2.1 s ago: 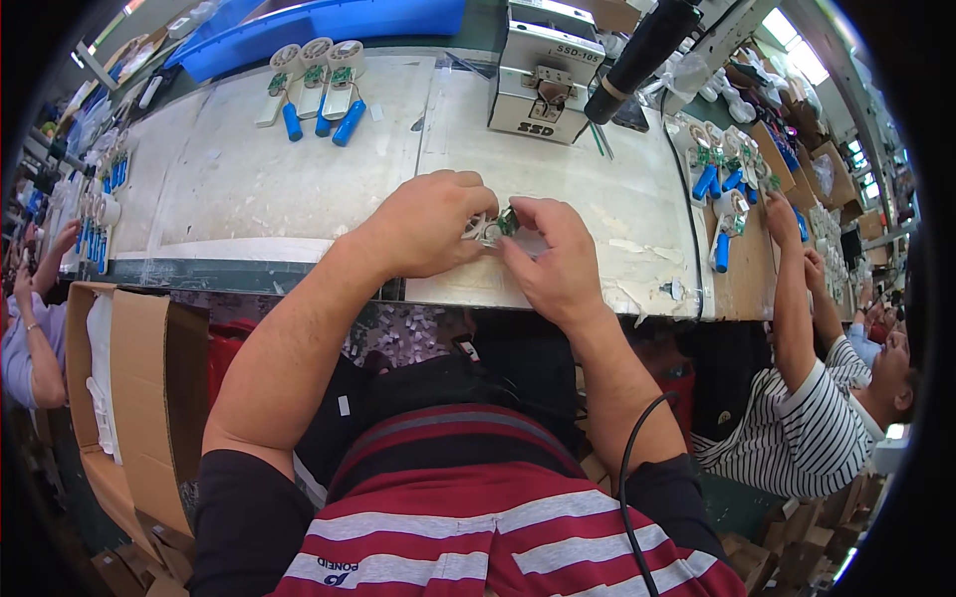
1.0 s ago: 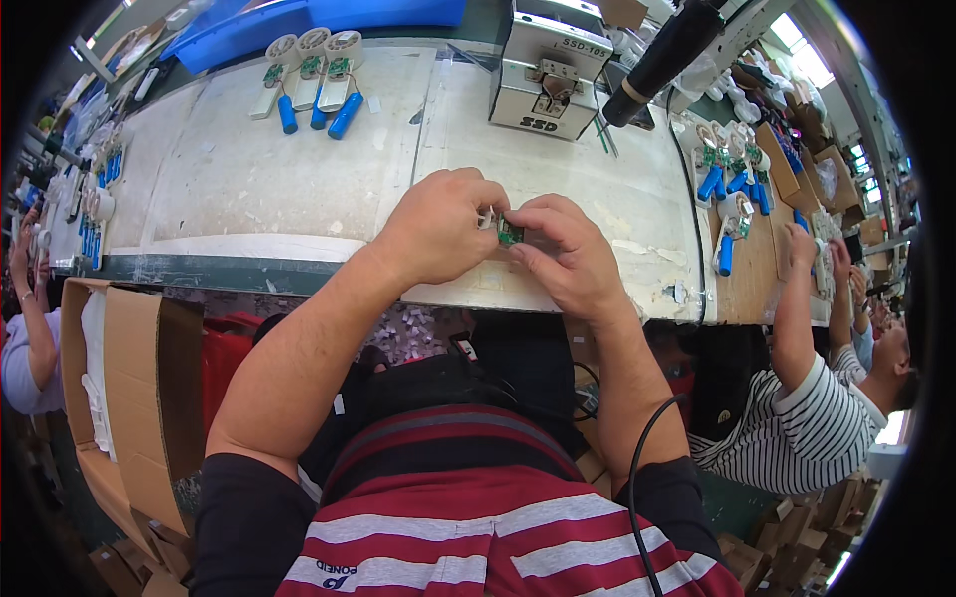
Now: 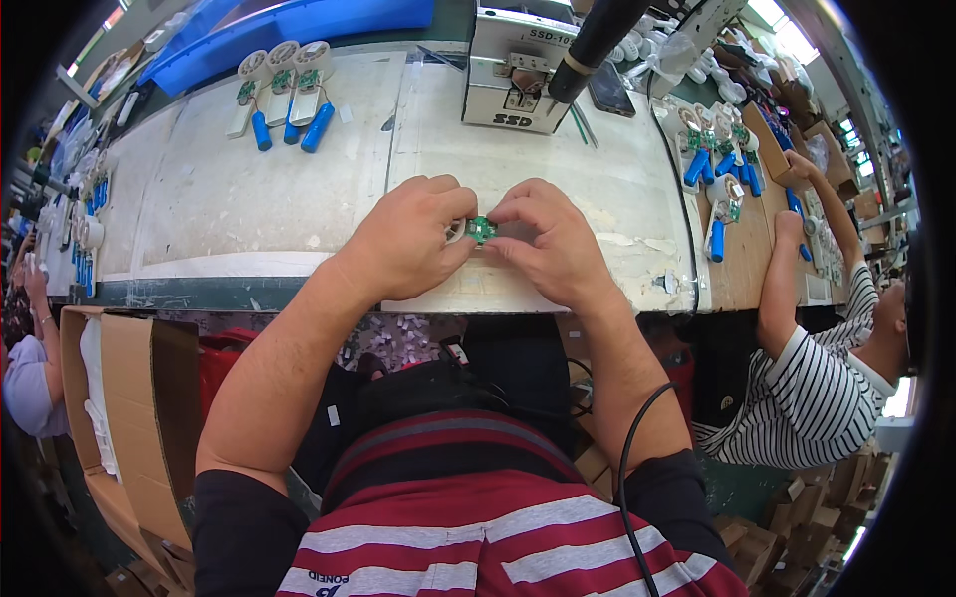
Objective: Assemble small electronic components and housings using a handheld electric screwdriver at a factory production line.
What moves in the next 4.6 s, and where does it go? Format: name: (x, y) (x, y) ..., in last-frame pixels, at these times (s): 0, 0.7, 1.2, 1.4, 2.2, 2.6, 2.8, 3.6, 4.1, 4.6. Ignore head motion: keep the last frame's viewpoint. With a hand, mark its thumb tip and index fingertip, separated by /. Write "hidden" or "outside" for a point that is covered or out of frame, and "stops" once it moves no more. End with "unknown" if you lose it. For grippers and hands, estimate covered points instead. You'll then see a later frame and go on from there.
black electric screwdriver: (597, 37) (597, 37) (597, 37) (597, 37) outside outside outside (598, 2) (609, 109) (597, 108)
right hand: (494, 245)/(493, 220) (489, 243)/(492, 222) (521, 207)/(537, 171) (591, 51)/(641, 31) outside outside (526, 6)/outside (550, 8)/outside (528, 131)/(559, 68) (512, 137)/(543, 76)

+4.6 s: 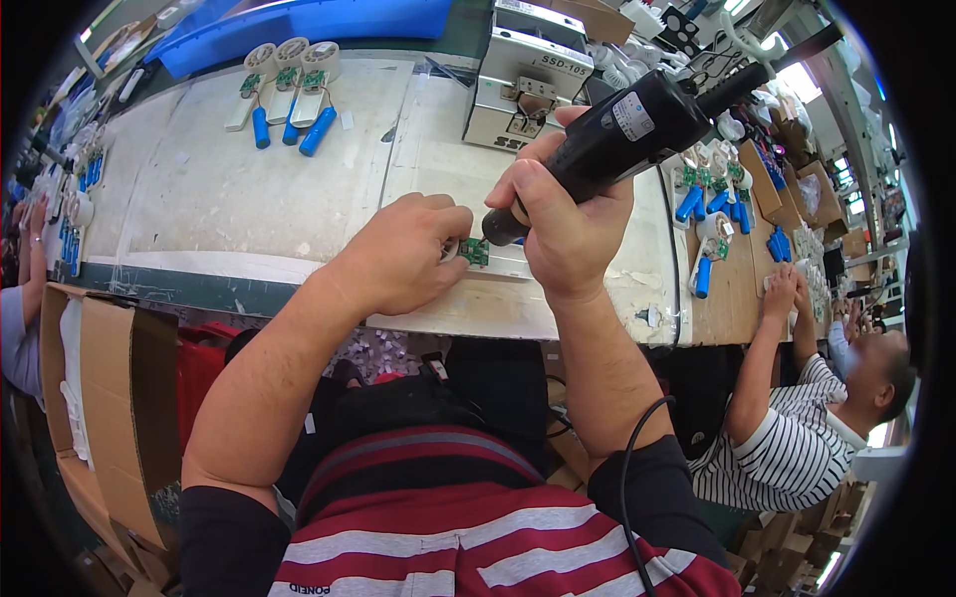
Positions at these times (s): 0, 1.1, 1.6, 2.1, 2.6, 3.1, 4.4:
black electric screwdriver: (605, 145) (626, 22) (624, 25) (599, 11) (638, 101) (596, 153) (687, 93)
white fan housing with circuit board and blue battery: (474, 252) (475, 252) (474, 253) (472, 253) (473, 252) (468, 254) (348, 102)
right hand: (518, 167)/(555, 106) (578, 18)/(604, 3) (577, 21)/(600, 7) (550, 17)/(575, 3) (554, 108)/(591, 60) (507, 178)/(541, 108) (592, 171)/(609, 149)

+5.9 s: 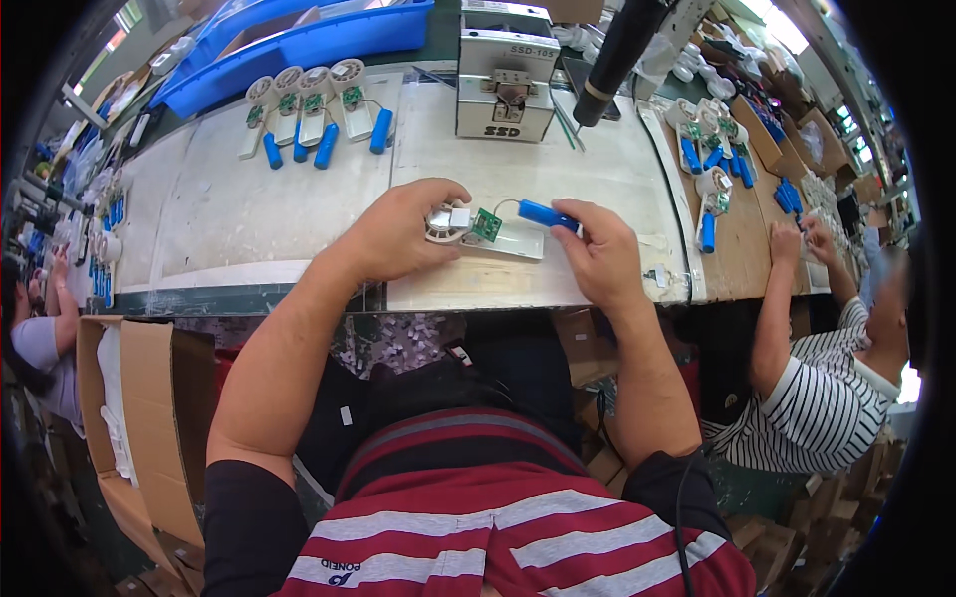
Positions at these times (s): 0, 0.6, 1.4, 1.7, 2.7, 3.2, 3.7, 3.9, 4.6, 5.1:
black electric screwdriver: (620, 52) (620, 52) (620, 52) (620, 52) (620, 52) (620, 52) (608, 48) (601, 19) (554, 8) (538, 11)
left hand: (453, 254)/(465, 200) (447, 241)/(463, 208) (462, 234)/(462, 214) (457, 241)/(464, 213) (462, 237)/(461, 219) stops
right hand: (553, 234)/(553, 211) (493, 245)/(487, 220) (486, 241)/(481, 217) (483, 243)/(476, 218) (484, 241)/(486, 220) (487, 241)/(491, 221) (557, 65)/(581, 52) (552, 31)/(573, 12) (514, 6)/outside (490, 24)/(503, 5)

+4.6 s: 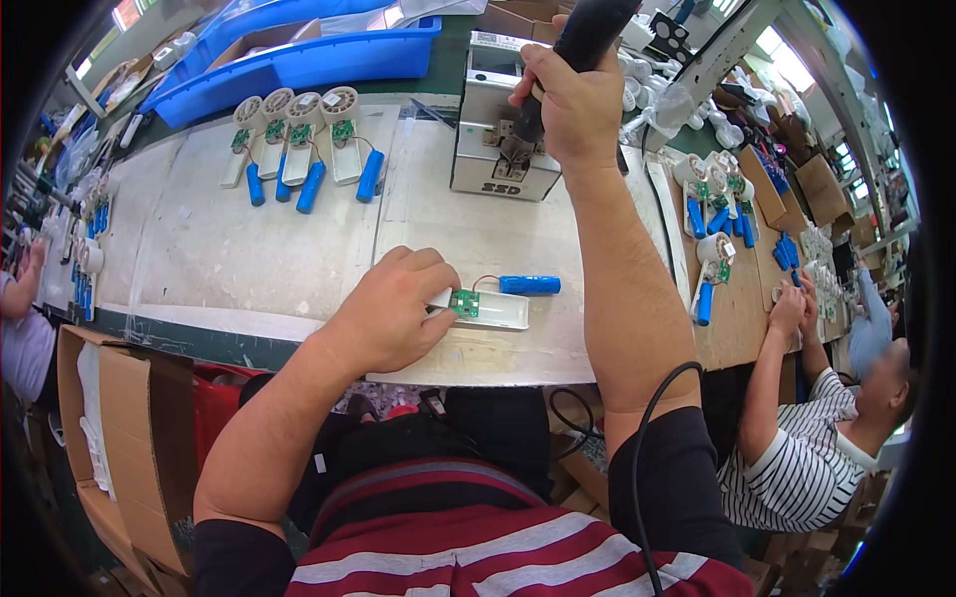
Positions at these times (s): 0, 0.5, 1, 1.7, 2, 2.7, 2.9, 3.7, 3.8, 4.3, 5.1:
black electric screwdriver: (575, 52) (557, 57) (567, 51) (583, 191) (578, 190) (583, 178) (637, 80) (597, 56) (588, 58) (584, 68) (597, 60)
right hand: (530, 48)/(549, 25) (500, 68)/(518, 45) (516, 56)/(540, 31) (495, 218)/(523, 143) (490, 222)/(518, 151) (483, 224)/(512, 146) (578, 66)/(605, 31) (542, 56)/(565, 31) (541, 52)/(563, 29) (526, 67)/(559, 38) (542, 58)/(570, 32)

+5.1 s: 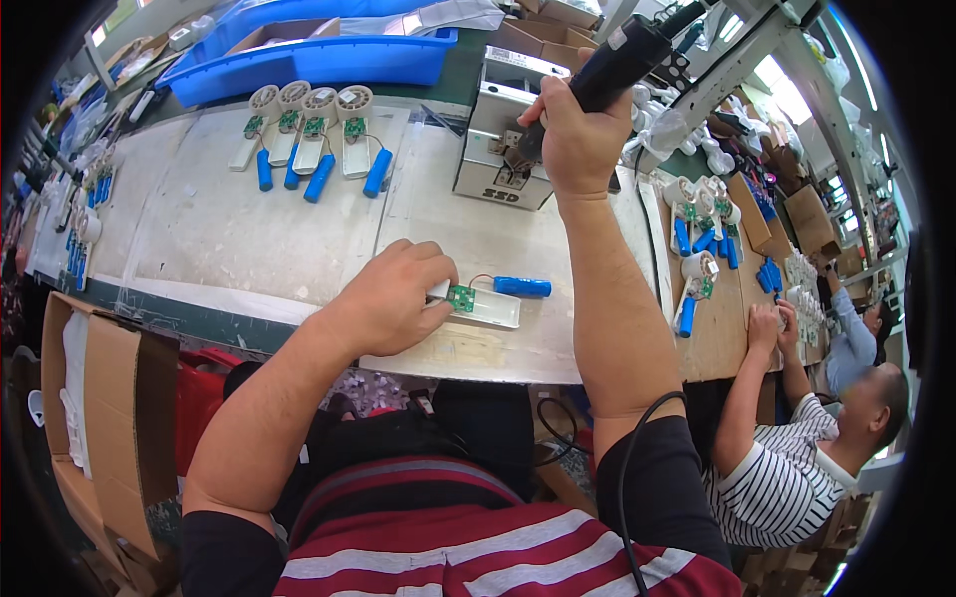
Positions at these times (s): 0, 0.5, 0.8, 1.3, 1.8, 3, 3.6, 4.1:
black electric screwdriver: (597, 82) (566, 73) (589, 75) (596, 179) (558, 212) (644, 152) (609, 123) (609, 123)
white fan housing with circuit board and blue battery: (462, 298) (460, 300) (460, 300) (463, 297) (459, 299) (417, 220) (383, 126) (398, 127)
white fan housing with circuit board and blue battery: (699, 284) (699, 284) (699, 284) (699, 284) (699, 284) (699, 284) (700, 288) (551, 304)
left hand: (442, 309)/(447, 286) (441, 310)/(446, 287) (441, 310)/(446, 287) (440, 311)/(448, 280) (439, 313)/(446, 279) (394, 193)/(411, 185) (363, 109)/(401, 97) (453, 290)/(492, 223)
right hand: (549, 76)/(576, 54) (521, 83)/(541, 51) (548, 71)/(572, 66) (519, 188)/(553, 137) (480, 230)/(514, 167) (564, 207)/(581, 188) (679, 300)/(708, 304) (548, 341)/(567, 300)

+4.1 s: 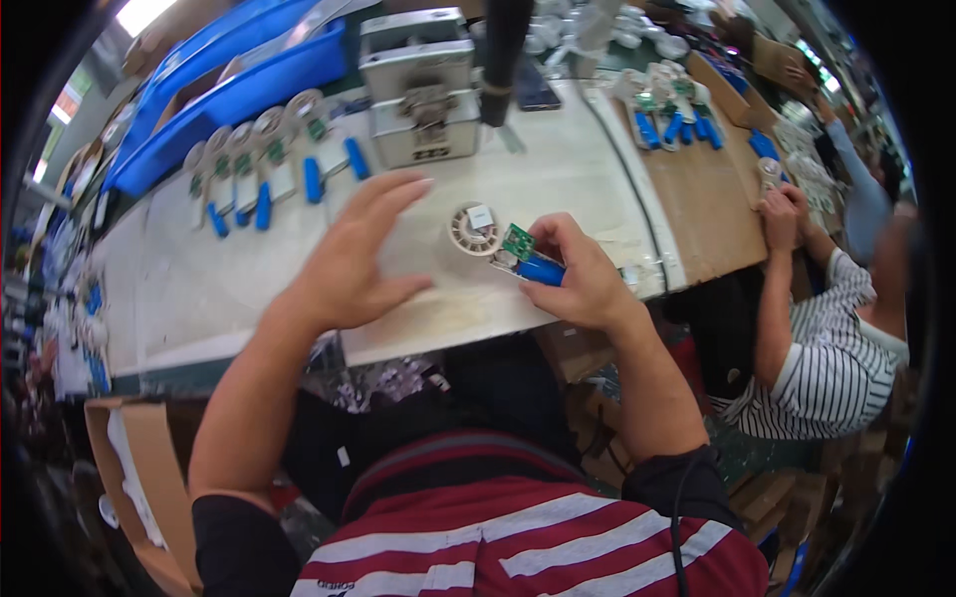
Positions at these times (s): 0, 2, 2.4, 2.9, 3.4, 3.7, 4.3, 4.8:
white fan housing with circuit board and blue battery: (512, 245) (411, 273) (402, 282) stops
left hand: (407, 265)/(415, 188) (405, 279)/(402, 260) (400, 295)/(396, 259) (402, 292)/(394, 271) stops
right hand: (526, 283)/(532, 234) (431, 287)/(418, 261) (425, 290)/(408, 264) (425, 295)/(421, 269) (425, 295)/(425, 270) (425, 292)/(423, 269) (426, 294)/(424, 272) (430, 293)/(429, 265)

